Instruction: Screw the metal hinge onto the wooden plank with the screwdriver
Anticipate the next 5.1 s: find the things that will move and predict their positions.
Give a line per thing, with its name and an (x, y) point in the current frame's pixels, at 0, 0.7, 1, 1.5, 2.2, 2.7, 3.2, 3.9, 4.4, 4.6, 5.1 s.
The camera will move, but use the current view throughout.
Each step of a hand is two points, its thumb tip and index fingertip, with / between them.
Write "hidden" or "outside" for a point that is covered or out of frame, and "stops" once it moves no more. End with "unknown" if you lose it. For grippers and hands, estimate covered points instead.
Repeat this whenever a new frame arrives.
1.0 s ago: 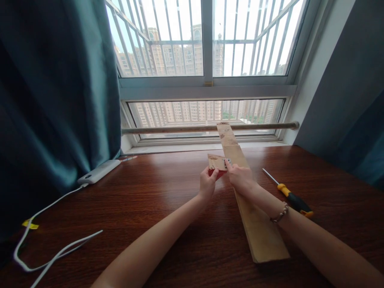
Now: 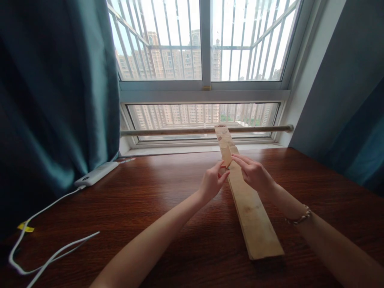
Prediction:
long wooden plank: (245, 196) (244, 193) (244, 193) (244, 192) (243, 191) (249, 189) (307, 179) (307, 175) stops
small wood piece with metal hinge: (226, 157) (233, 159) (234, 160) (234, 160) (234, 160) (239, 157) (292, 149) (291, 151) stops
left hand: (230, 174)/(228, 163) (228, 182)/(227, 166) (231, 183)/(225, 167) (236, 189)/(237, 183) (235, 187)/(233, 182) (244, 187)/(239, 180) (299, 179)/(293, 172) (299, 173)/(284, 167) unknown
right hand: (242, 168)/(229, 157) (247, 174)/(242, 166) (246, 177)/(242, 168) (246, 177)/(247, 177) (246, 179)/(245, 182) (252, 176)/(251, 179) (308, 170)/(304, 170) (309, 167)/(305, 168) (313, 165)/(314, 165) (293, 175)/(293, 169) (284, 195)/(281, 185)

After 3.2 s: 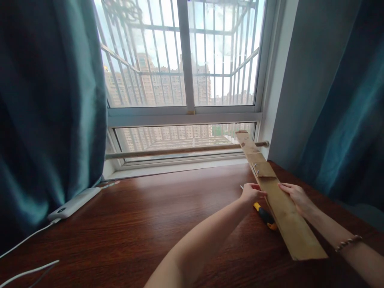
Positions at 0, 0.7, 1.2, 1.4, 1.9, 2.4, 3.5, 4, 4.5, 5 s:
right hand: (276, 186)/(273, 186) (279, 182)/(277, 183) (283, 180)/(284, 179) (265, 191)/(265, 185) (261, 211)/(258, 200) (260, 209)/(259, 203) (195, 255)/(185, 235) (187, 277)/(176, 262) stops

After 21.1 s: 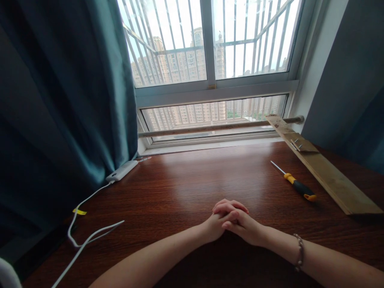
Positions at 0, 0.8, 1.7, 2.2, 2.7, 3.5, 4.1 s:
long wooden plank: (316, 164) (316, 164) (317, 163) (318, 163) (302, 161) (234, 180) (236, 179)
small wood piece with metal hinge: (301, 143) (301, 143) (301, 143) (300, 143) (286, 138) (226, 153) (228, 153)
left hand: (239, 211)/(248, 215) (233, 202)/(233, 186) (307, 171)/(301, 170) (320, 164)/(314, 167) (308, 169)/(296, 165) (231, 193)/(228, 186) (231, 191)/(228, 185)
right hand: (221, 226)/(214, 214) (221, 211)/(217, 183) unknown

